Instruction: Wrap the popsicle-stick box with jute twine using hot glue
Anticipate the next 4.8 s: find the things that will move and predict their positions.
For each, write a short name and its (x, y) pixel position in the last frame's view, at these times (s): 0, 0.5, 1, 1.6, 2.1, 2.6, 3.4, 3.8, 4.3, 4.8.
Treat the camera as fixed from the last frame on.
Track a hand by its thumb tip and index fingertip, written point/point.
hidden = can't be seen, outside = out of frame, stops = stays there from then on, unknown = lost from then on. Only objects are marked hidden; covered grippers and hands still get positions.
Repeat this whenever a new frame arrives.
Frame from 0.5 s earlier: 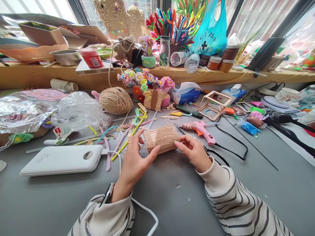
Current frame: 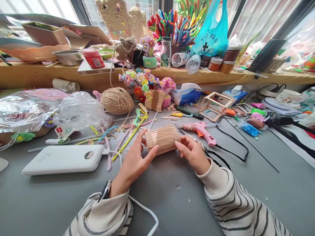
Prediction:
right hand: (175, 143)/(175, 143) (169, 146)/(170, 141) (169, 145)/(169, 139) (168, 146)/(170, 142) (167, 147)/(169, 141) (165, 147)/(170, 142) (164, 148)/(170, 141) (164, 148)/(170, 141) (168, 145)/(169, 142) (168, 144)/(170, 143)

